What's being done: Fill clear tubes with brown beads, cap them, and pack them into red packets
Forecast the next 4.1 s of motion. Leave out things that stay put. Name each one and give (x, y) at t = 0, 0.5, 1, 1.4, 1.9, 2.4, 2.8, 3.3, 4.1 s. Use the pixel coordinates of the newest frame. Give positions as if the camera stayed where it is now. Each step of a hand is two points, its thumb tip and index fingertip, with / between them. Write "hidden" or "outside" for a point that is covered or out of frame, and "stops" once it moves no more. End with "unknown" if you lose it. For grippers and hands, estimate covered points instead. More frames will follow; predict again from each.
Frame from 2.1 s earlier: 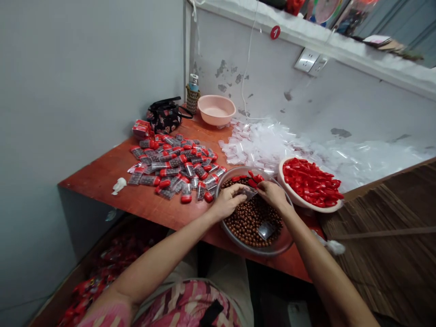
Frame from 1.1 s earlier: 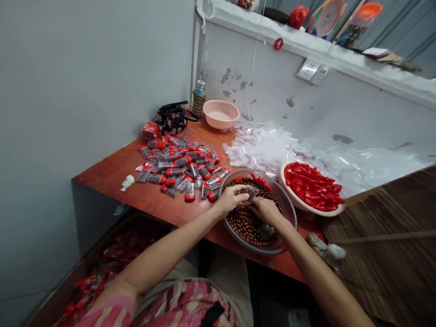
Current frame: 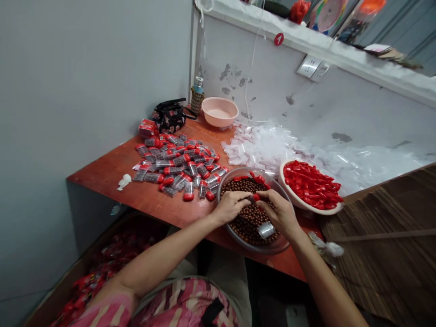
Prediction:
clear plastic tube: (266, 231) (266, 231) (266, 231) (266, 231) (266, 231) (265, 230) (257, 215) (259, 207) (253, 199)
left hand: (252, 202)/(259, 199) (253, 201)/(257, 197) (253, 198)/(257, 194) (254, 205)/(260, 200) (252, 203)/(259, 198) (227, 164)/(228, 153) (246, 195)/(251, 187) stops
right hand: (260, 202)/(257, 196) (263, 202)/(259, 190) (273, 213)/(268, 198) (265, 199)/(258, 193) (260, 196)/(254, 193) (265, 230)/(269, 220) (261, 221)/(251, 204) (263, 209)/(256, 205) (250, 207)/(250, 199)

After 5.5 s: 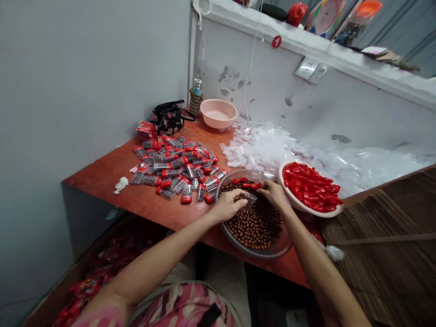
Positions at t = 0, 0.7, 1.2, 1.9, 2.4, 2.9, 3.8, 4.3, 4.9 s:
clear plastic tube: (248, 198) (248, 199) (250, 209) (246, 200) (250, 204) (247, 209) hidden hidden hidden
red plastic cap: (253, 186) (256, 197) (259, 207) (257, 198) (259, 204) (253, 206) hidden hidden hidden
handful of empty clear tubes: hidden hidden hidden hidden hidden hidden hidden (252, 160) (270, 163)
left hand: (247, 202)/(252, 198) (247, 202)/(252, 198) (251, 210)/(258, 206) (246, 200)/(251, 193) (249, 207)/(256, 201) (248, 207)/(258, 203) (233, 164)/(234, 156) (254, 166)/(247, 152) (270, 169)/(268, 153)
right hand: (260, 188)/(262, 189) (252, 207)/(248, 196) (261, 214)/(261, 208) (262, 207)/(262, 193) (264, 206)/(257, 199) (255, 203)/(246, 202) (266, 172)/(266, 169) (249, 170)/(254, 159) (265, 171)/(269, 159)

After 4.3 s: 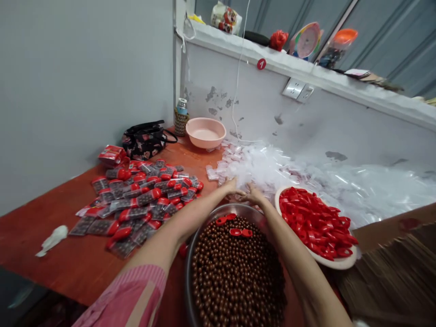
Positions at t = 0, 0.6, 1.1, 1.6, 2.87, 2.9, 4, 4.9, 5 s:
handful of empty clear tubes: (243, 187) (262, 197) (256, 252) (251, 270) (251, 305) stops
clear plastic tube: hidden hidden hidden hidden (238, 281) (238, 280) (230, 274) (224, 260) (224, 259)
red plastic cap: hidden hidden hidden hidden hidden hidden (234, 257) (238, 238) (239, 237)
left hand: (246, 196)/(238, 177) (264, 207)/(260, 183) (257, 246)/(257, 224) (256, 289)/(255, 245) (238, 299)/(249, 282) (237, 299)/(248, 284) (234, 296)/(247, 269) (221, 263)/(226, 246) (222, 263)/(227, 246)
right hand: (240, 200)/(245, 185) (258, 208)/(261, 190) (272, 252)/(273, 229) (255, 294)/(249, 269) (249, 295)/(242, 278) (248, 296)/(241, 280) (261, 279)/(255, 267) (237, 239)/(234, 232) (237, 238)/(235, 233)

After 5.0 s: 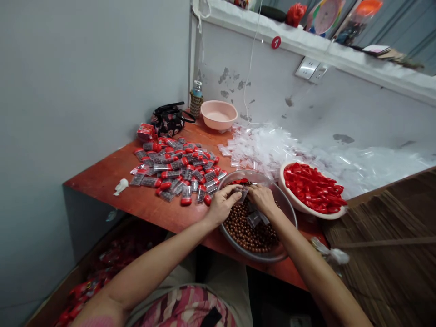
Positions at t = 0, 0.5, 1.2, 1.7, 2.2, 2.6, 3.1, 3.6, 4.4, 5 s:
clear plastic tube: (242, 193) (239, 192) (247, 195) (248, 202) (248, 199) (247, 200) (249, 207) (248, 211) (244, 195) (247, 201)
red plastic cap: (249, 193) (249, 199) (257, 190) (255, 201) (264, 193) (255, 196) (256, 205) (255, 211) (256, 195) (254, 200)
left hand: (241, 194)/(244, 188) (241, 189)/(244, 187) (246, 198)/(249, 191) (248, 203)/(255, 199) (247, 203)/(255, 199) (247, 204)/(254, 200) (250, 208)/(257, 204) (249, 213)/(255, 210) (244, 195)/(248, 186) (247, 205)/(254, 199)
right hand: (248, 193)/(246, 190) (251, 198)/(251, 195) (256, 196)/(253, 190) (258, 206)/(254, 199) (260, 198)/(262, 190) (257, 205)/(252, 192) (260, 212)/(254, 201) (257, 217)/(251, 205) (267, 203)/(265, 193) (256, 198)/(244, 191)

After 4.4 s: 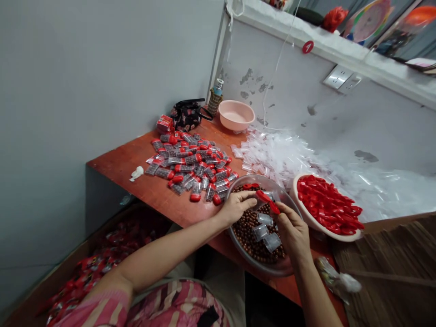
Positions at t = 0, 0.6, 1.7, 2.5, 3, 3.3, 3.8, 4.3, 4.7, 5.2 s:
clear plastic tube: (256, 201) (258, 207) (223, 164) hidden hidden hidden hidden hidden hidden hidden
red plastic cap: (268, 202) (267, 208) (231, 163) hidden hidden hidden hidden hidden hidden hidden
clear plastic tube: hidden hidden (264, 193) (264, 199) (252, 201) (258, 201) (241, 188) (243, 187) (255, 198) (252, 205)
red plastic cap: (251, 186) (251, 186) (251, 186) (251, 186) (251, 186) (251, 186) (252, 186) (252, 188) (263, 196) (259, 205)
left hand: (258, 201)/(262, 192) (259, 211)/(266, 206) (230, 169)/(233, 160) (248, 194)/(254, 192) (245, 195)/(253, 188) (254, 204)/(261, 201) (244, 187)/(244, 184) (246, 190)/(248, 185) (254, 200)/(261, 197) (255, 207)/(262, 205)
right hand: (280, 212)/(278, 202) (269, 206)/(256, 196) (264, 197)/(261, 186) (263, 202)/(257, 201) (253, 207)/(251, 201) (257, 210)/(259, 202) (261, 189)/(257, 188) (254, 188)/(252, 185) (266, 203)/(263, 196) (261, 209)/(260, 209)

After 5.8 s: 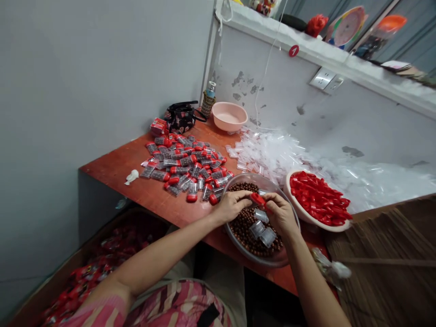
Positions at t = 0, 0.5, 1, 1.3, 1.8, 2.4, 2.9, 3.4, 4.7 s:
left hand: (251, 199)/(257, 195) (253, 204)/(259, 200) (250, 204)/(258, 201) (250, 201)/(254, 194) (222, 172)/(224, 159) (226, 190)/(226, 178) (221, 172)/(221, 163) (216, 199)/(219, 190) (218, 205)/(221, 198)
right hand: (268, 201)/(266, 199) (269, 200)/(262, 196) (258, 200)/(253, 200) (267, 199)/(256, 195) (300, 208)/(297, 204) (274, 221)/(271, 215) (270, 217)/(266, 214) (309, 215)/(306, 212) (269, 207)/(271, 204)

